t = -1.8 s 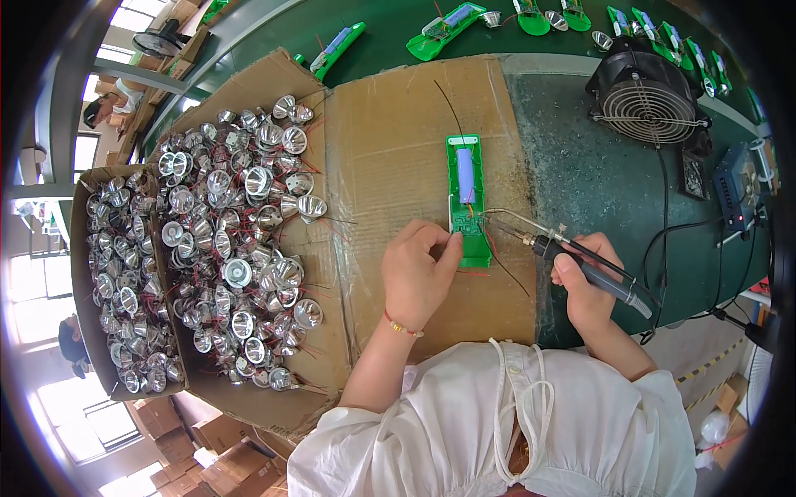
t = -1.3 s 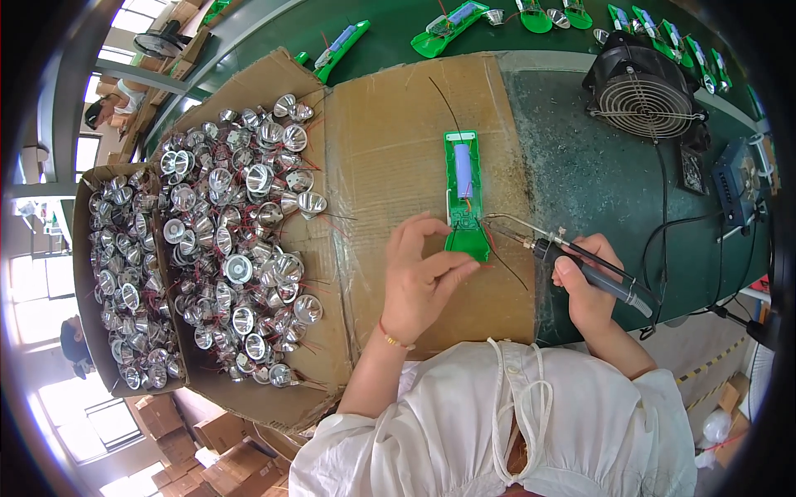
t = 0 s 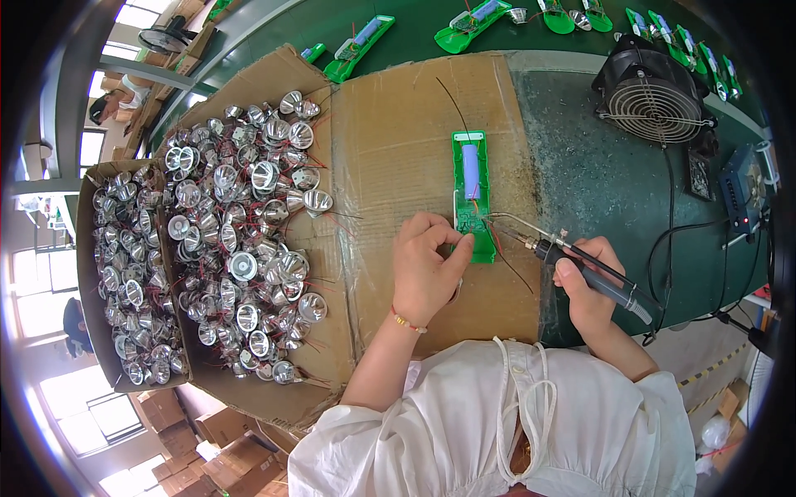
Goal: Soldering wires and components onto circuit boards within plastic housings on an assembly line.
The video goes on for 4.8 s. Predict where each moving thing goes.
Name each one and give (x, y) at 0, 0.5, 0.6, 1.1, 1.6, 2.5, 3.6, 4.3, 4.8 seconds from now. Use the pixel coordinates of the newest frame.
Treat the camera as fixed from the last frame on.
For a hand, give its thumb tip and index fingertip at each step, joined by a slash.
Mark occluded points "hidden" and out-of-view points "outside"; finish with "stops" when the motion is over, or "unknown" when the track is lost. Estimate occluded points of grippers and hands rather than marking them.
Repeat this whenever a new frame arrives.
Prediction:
soldering iron with solder feeder: (586, 275) (615, 265) (610, 255) (609, 259) (613, 244) (581, 285) (591, 273) (604, 276) (603, 275)
green housing with battery: (473, 195) (471, 193) (465, 160) (440, 3) stops
green housing with battery: (473, 25) (473, 25) (473, 25) (473, 25) (473, 181) (476, 197) stops
silver LED reflector cup: (455, 291) (452, 288) (454, 249) (461, 159) (462, 34) stops
left hand: (466, 238)/(459, 242) (450, 240)/(441, 240) (437, 199)/(434, 204) (471, 29)/(443, 9) (486, 227)/(453, 205) (461, 239)/(453, 242) (469, 240)/(454, 234) (466, 249)/(465, 234) (459, 247)/(461, 236)
right hand: (560, 261)/(569, 256) (585, 243)/(592, 241) (587, 236)/(594, 235) (579, 238)/(587, 239) (591, 226)/(596, 225) (550, 275)/(561, 266) (564, 259)/(572, 256) (574, 260)/(581, 254) (574, 258)/(581, 253)

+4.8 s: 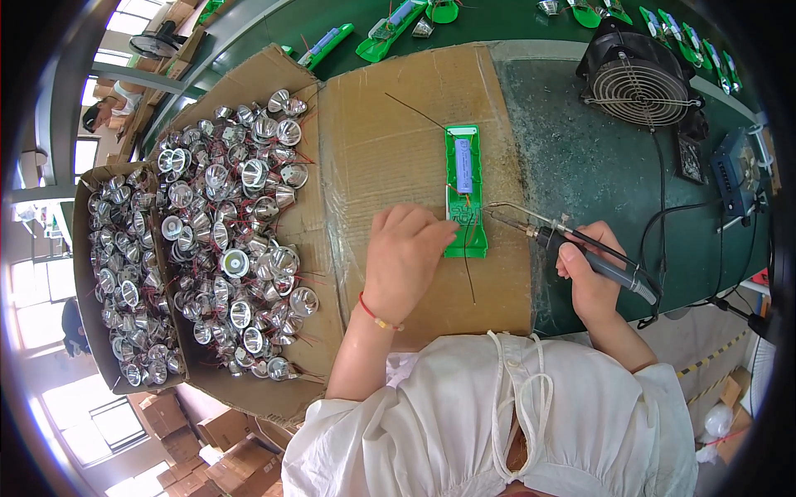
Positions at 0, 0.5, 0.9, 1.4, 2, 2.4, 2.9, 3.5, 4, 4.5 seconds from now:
soldering iron with solder feeder: (595, 260) (587, 264) (589, 265) (592, 265) (600, 232) (612, 237) (610, 244) (564, 266) (555, 270) (576, 265)
green housing with battery: (465, 190) (459, 191) stops
left hand: (448, 235)/(449, 225) (445, 243)/(446, 242) (441, 240)/(441, 234) (434, 237)/(433, 235) (434, 243)/(442, 232) (430, 234)/(443, 222) (435, 228)/(434, 228) (445, 226)/(437, 228) stops
right hand: (564, 243)/(571, 238) (561, 252)/(568, 246) (559, 253)/(567, 248) (562, 252)/(570, 247) (616, 223)/(613, 227) (629, 228)/(623, 224) (625, 234)/(621, 244) (529, 257)/(541, 248) (520, 257)/(535, 249) (550, 254)/(564, 249)

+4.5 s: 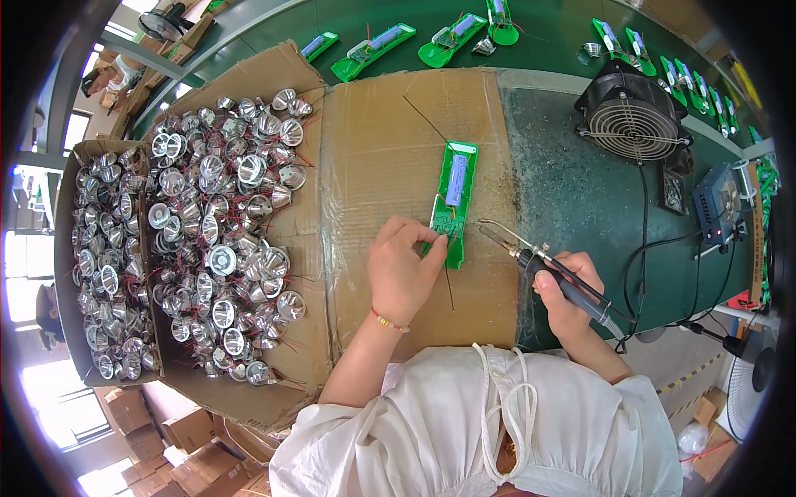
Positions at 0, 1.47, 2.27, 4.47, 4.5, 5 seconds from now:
soldering iron with solder feeder: (563, 283) (594, 261) (590, 278) (554, 272) stops
green housing with battery: (454, 204) (566, 17) stops
green housing with battery: (453, 40) (463, 155) (458, 190) stops
left hand: (437, 240)/(433, 237) (475, 193)/(448, 149) (297, 198)/(279, 198) (448, 224)/(440, 229) stops
right hand: (539, 272)/(552, 269) (575, 248)/(578, 246) (569, 263)/(576, 260) (524, 260)/(538, 257) stops

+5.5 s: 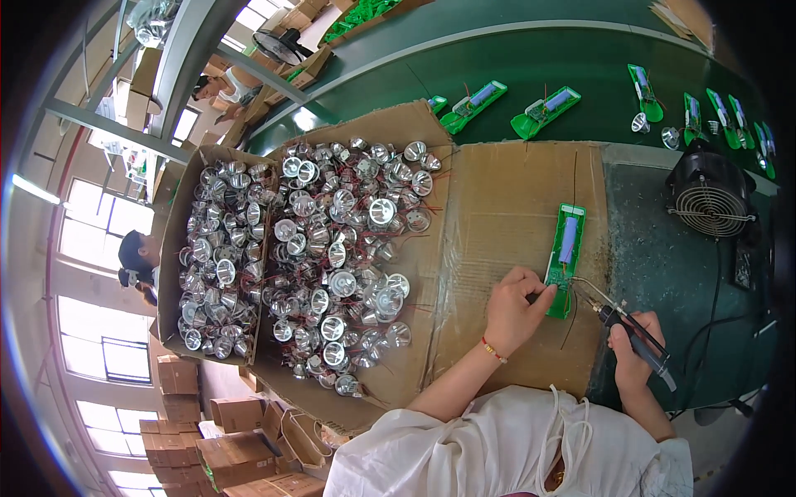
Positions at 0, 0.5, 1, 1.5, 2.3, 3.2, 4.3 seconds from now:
soldering iron with solder feeder: (634, 340) (641, 341) (630, 341) (622, 334) (625, 336) (652, 345) (662, 330)
right hand: (614, 325)/(626, 324) (621, 328)/(632, 327) (607, 325)/(618, 324) (600, 320)/(611, 319) (601, 318)/(611, 319) (627, 325)/(636, 322) (650, 311)/(651, 309)

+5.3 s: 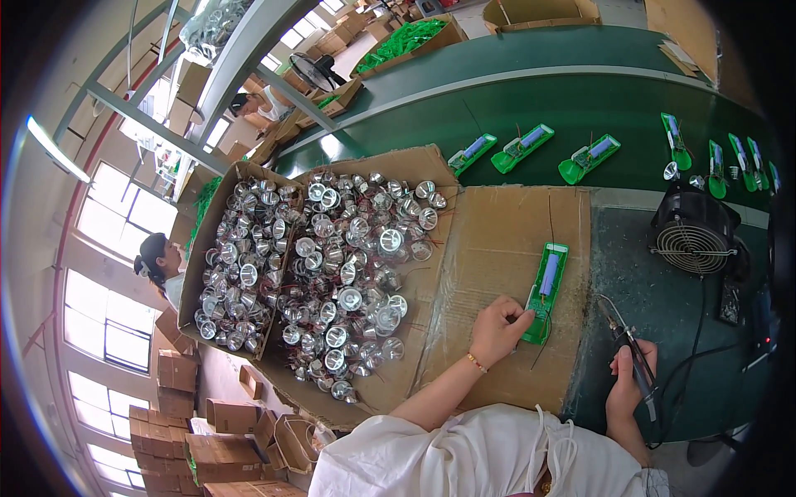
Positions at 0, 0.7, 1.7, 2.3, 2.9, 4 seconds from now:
green housing with battery: (545, 292) (524, 301) (653, 164) (658, 170) stops
silver LED reflector cup: hidden (490, 347) (623, 194) (631, 186) stops
left hand: (530, 311)/(519, 319) (520, 303)/(518, 306) (599, 171)/(595, 175) (567, 180)/(563, 181) (410, 279)/(404, 278) (522, 326)/(518, 326)

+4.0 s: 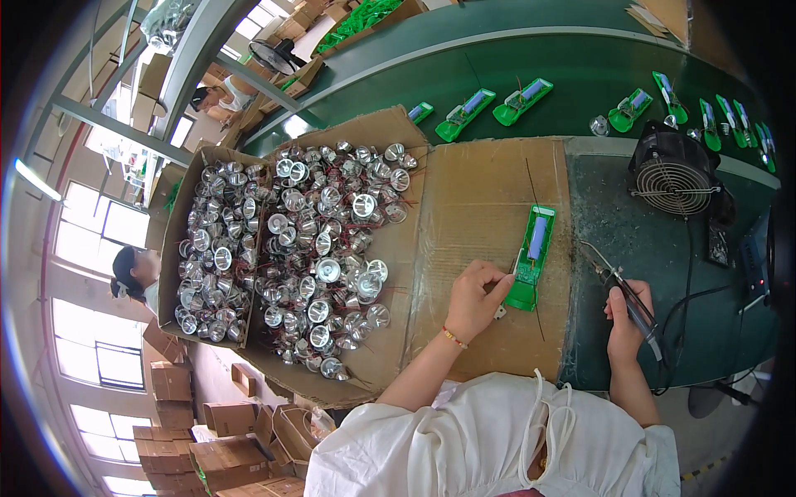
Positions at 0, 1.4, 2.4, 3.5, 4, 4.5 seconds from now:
soldering iron with solder feeder: (636, 312) (598, 336) (597, 327) (623, 328) (634, 321) (633, 322)
green housing with battery: (531, 257) (532, 257) (532, 256) (531, 257) (572, 164) (605, 102)
green housing with battery: (522, 101) (522, 101) (522, 101) (522, 101) (522, 101) (565, 97)
silver LED reflector cup: (499, 312) (504, 318) (503, 317) (495, 321) (551, 217) (593, 131)
left hand: (509, 279)/(505, 279) (515, 286)/(510, 287) (515, 285)/(511, 285) (512, 292)/(511, 295) (555, 185)/(547, 186) (560, 123)/(555, 98)
right hand: (615, 287)/(620, 286) (572, 319)/(583, 316) (576, 313)/(585, 311) (601, 308)/(607, 307) (614, 297)/(619, 299) (610, 301)/(616, 305)

